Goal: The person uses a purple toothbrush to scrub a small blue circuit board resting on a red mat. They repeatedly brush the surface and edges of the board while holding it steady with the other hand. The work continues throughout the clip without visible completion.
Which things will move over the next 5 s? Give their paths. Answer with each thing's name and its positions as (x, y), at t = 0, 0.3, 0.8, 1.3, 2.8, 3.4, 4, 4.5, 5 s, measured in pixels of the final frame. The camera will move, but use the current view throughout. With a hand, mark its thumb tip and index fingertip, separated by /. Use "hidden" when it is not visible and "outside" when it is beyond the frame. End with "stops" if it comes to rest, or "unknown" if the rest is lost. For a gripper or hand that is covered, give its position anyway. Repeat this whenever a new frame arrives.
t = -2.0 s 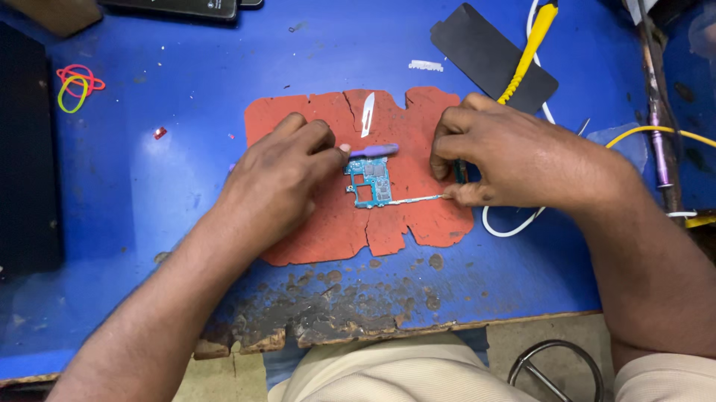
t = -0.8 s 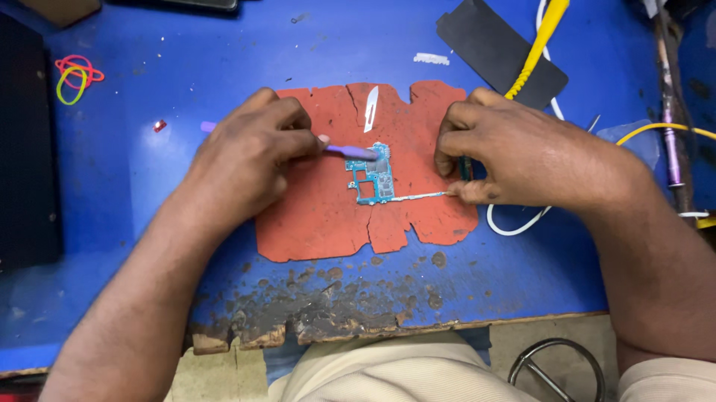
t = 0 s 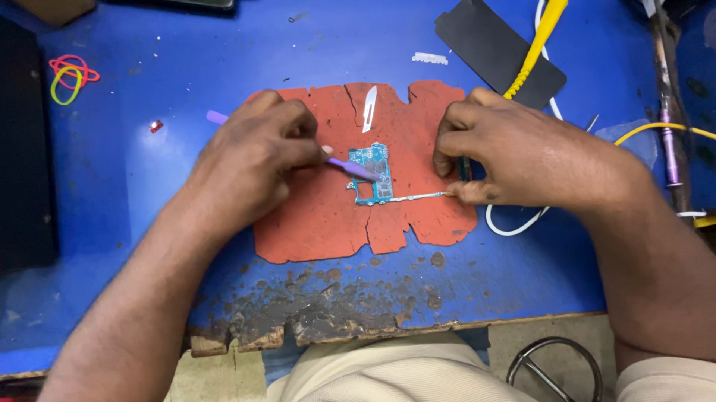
purple toothbrush: (347, 166) (349, 165) (366, 188) (367, 198) (364, 176) (370, 177) (367, 172) (348, 144) (360, 157)
left hand: (307, 168)/(335, 163) (306, 170)/(335, 162) (312, 185)/(343, 180) (309, 191)/(345, 183) (313, 183)/(340, 172) (314, 185)/(343, 172) (312, 183)/(345, 170) (296, 160)/(328, 149) (293, 175)/(329, 154)

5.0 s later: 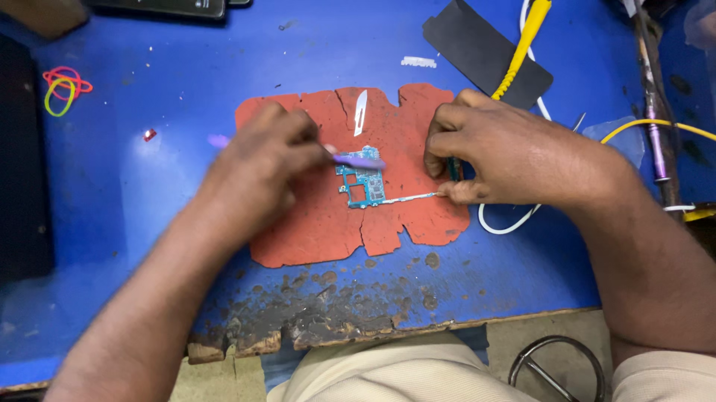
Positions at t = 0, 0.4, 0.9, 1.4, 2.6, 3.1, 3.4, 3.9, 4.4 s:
purple toothbrush: (352, 161) (332, 144) (346, 146) (356, 158) (357, 177) (356, 180) (355, 183) (343, 179) (351, 201)
left hand: (286, 180)/(322, 158) (282, 158)/(311, 144) (295, 161)/(326, 147) (283, 177)/(321, 151) (289, 187)/(323, 171) (300, 189)/(333, 173) (301, 191)/(330, 177) (294, 187)/(326, 177) (298, 203)/(333, 187)

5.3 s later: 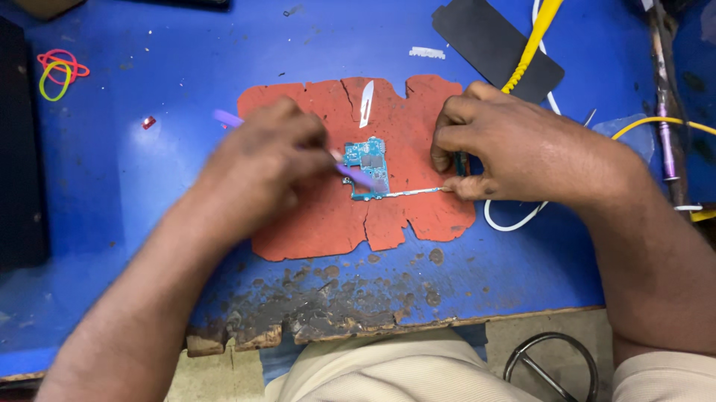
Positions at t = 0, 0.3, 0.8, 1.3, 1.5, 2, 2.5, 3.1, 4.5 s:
purple toothbrush: (354, 174) (349, 162) (361, 165) (354, 142) (334, 134) (349, 138) (346, 138) (353, 147) (371, 175)
left hand: (304, 179)/(335, 167) (295, 162)/(329, 152) (305, 168)/(335, 156) (292, 157)/(329, 137) (284, 150)/(317, 137) (291, 152)/(319, 139) (286, 159)/(317, 139) (286, 163)/(325, 143) (315, 185)/(340, 172)

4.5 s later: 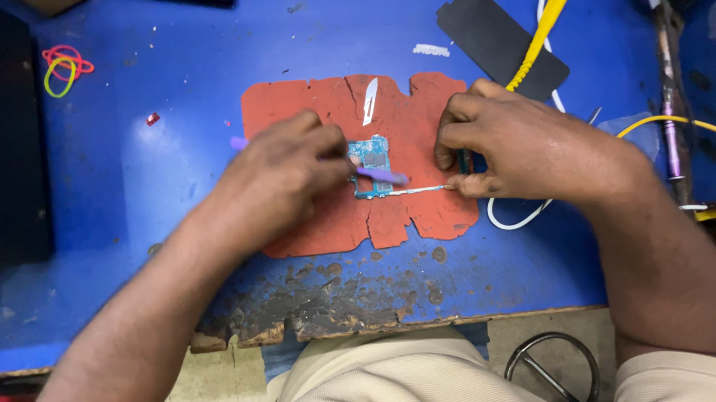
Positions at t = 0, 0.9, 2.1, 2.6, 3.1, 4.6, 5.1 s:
purple toothbrush: (374, 173) (378, 197) (361, 168) (378, 178) (348, 160) (352, 172) (365, 168)
left hand: (317, 183)/(343, 170) (327, 186)/(351, 177) (298, 180)/(337, 161) (310, 186)/(341, 167) (307, 165)/(332, 160) (301, 174)/(337, 160) (315, 177)/(343, 159)

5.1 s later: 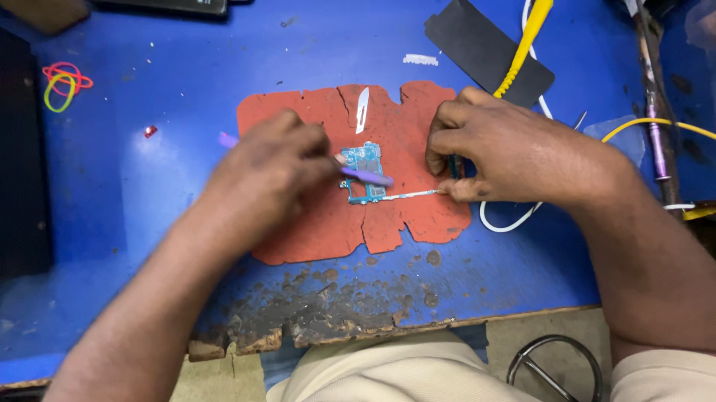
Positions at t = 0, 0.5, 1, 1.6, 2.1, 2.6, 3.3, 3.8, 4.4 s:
purple toothbrush: (360, 174) (367, 174) (340, 147) (341, 142) (343, 144) (355, 149) (356, 149) (346, 145) (346, 153)
left hand: (312, 183)/(339, 165) (303, 174)/(334, 160) (292, 159)/(324, 145) (297, 151)/(322, 141) (296, 158)/(324, 143) (288, 173)/(324, 150) (293, 175)/(328, 149) (290, 161)/(320, 140) (282, 170)/(319, 146)

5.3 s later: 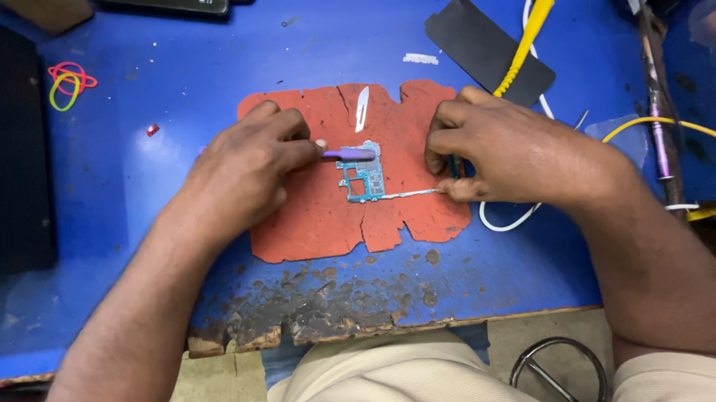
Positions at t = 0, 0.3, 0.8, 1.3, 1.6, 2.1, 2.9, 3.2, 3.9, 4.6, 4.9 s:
purple toothbrush: (341, 154) (339, 160) (347, 163) (332, 150) (336, 149) (343, 143) (345, 158) (344, 159) (365, 178) (355, 181) (346, 175)
left hand: (268, 161)/(306, 144) (276, 162)/(309, 153) (281, 160)/(317, 153) (285, 164)/(314, 150) (286, 158)/(315, 145) (295, 161)/(327, 144) (292, 171)/(321, 157) (303, 171)/(329, 158) (317, 186)/(336, 174) (304, 185)/(331, 173) (293, 178)/(327, 165)

